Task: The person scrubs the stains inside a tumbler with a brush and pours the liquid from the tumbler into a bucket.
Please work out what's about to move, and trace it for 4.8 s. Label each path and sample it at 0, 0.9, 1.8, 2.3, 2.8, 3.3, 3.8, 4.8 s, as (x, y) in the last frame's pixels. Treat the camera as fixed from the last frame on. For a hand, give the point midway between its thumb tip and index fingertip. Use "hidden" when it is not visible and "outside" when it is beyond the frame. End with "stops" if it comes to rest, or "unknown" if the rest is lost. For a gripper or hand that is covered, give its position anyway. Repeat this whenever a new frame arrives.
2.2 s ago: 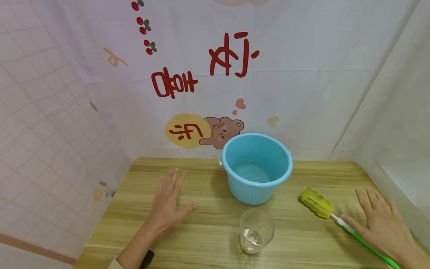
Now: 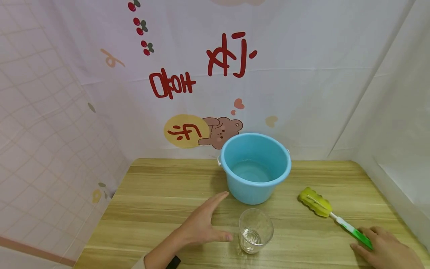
yellow sponge brush with green and white handle: (338, 219) (338, 219) (339, 216) (338, 215) (338, 215) (342, 213) (347, 208) (358, 193)
left hand: (232, 214) (249, 228) (257, 232) (258, 233) stops
right hand: (359, 243) (363, 245) (364, 234) (365, 235) (367, 235) (371, 233) (378, 229) (392, 214)

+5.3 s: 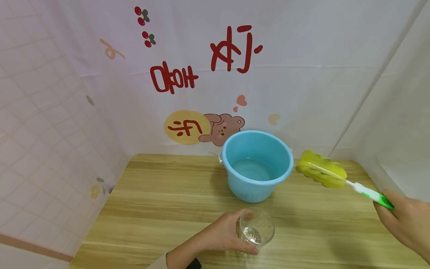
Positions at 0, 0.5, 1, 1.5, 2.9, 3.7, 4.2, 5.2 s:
yellow sponge brush with green and white handle: (357, 187) (342, 188) (334, 193) (323, 198) (298, 210) (280, 210) (270, 217) (260, 223)
right hand: (392, 208) (380, 204) (373, 205) (359, 205) (340, 201) (311, 190) (295, 195) (277, 202)

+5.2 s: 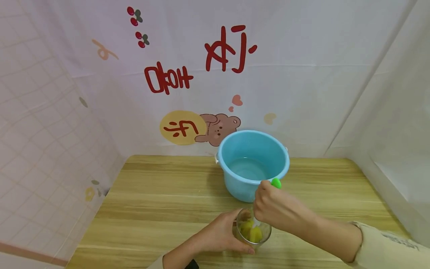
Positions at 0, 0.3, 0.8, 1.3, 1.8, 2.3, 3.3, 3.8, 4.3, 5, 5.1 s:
yellow sponge brush with green and white handle: (256, 223) (254, 223) (254, 229) (253, 229) (256, 219) (260, 222) (252, 227) (253, 215) (262, 214) (259, 219) (258, 219)
right hand: (273, 202) (270, 203) (276, 208) (266, 207) (271, 198) (284, 196) (268, 204) (270, 191) (286, 190) (285, 195) (281, 194)

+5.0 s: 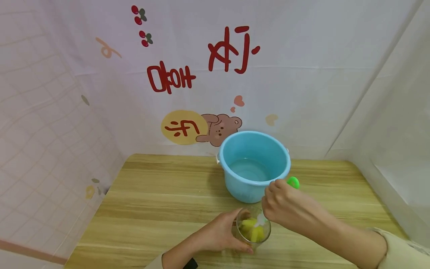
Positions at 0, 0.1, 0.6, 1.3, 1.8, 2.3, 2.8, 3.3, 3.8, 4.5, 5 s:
yellow sponge brush with green and white handle: (261, 220) (259, 220) (261, 211) (267, 216) (264, 218) (262, 215) (265, 209) (271, 215) (264, 217) (262, 206) (269, 202)
right hand: (286, 196) (283, 195) (285, 187) (295, 194) (294, 197) (286, 191) (293, 186) (305, 195) (293, 195) (288, 181) (298, 180)

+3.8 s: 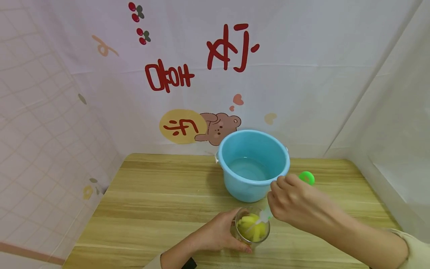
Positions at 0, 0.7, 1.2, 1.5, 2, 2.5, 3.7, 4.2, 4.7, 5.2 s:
yellow sponge brush with green and white handle: (263, 217) (262, 205) (268, 202) (273, 205) (269, 211) (266, 204) (273, 212) (268, 201) (280, 200) (280, 210)
right hand: (293, 194) (288, 181) (298, 180) (304, 184) (300, 188) (294, 179) (308, 189) (300, 178) (316, 178) (321, 186)

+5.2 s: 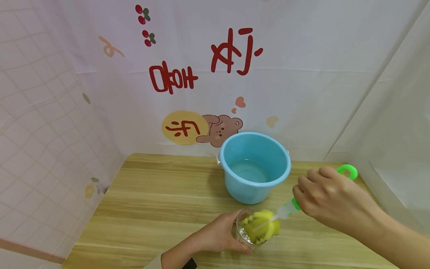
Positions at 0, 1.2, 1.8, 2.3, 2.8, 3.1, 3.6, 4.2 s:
yellow sponge brush with green and white handle: (282, 213) (292, 203) (303, 208) (309, 212) (318, 213) (319, 214) (325, 213) (334, 218)
right hand: (323, 190) (334, 189) (345, 202) (350, 209) (355, 212) (351, 214) (351, 218) (360, 229)

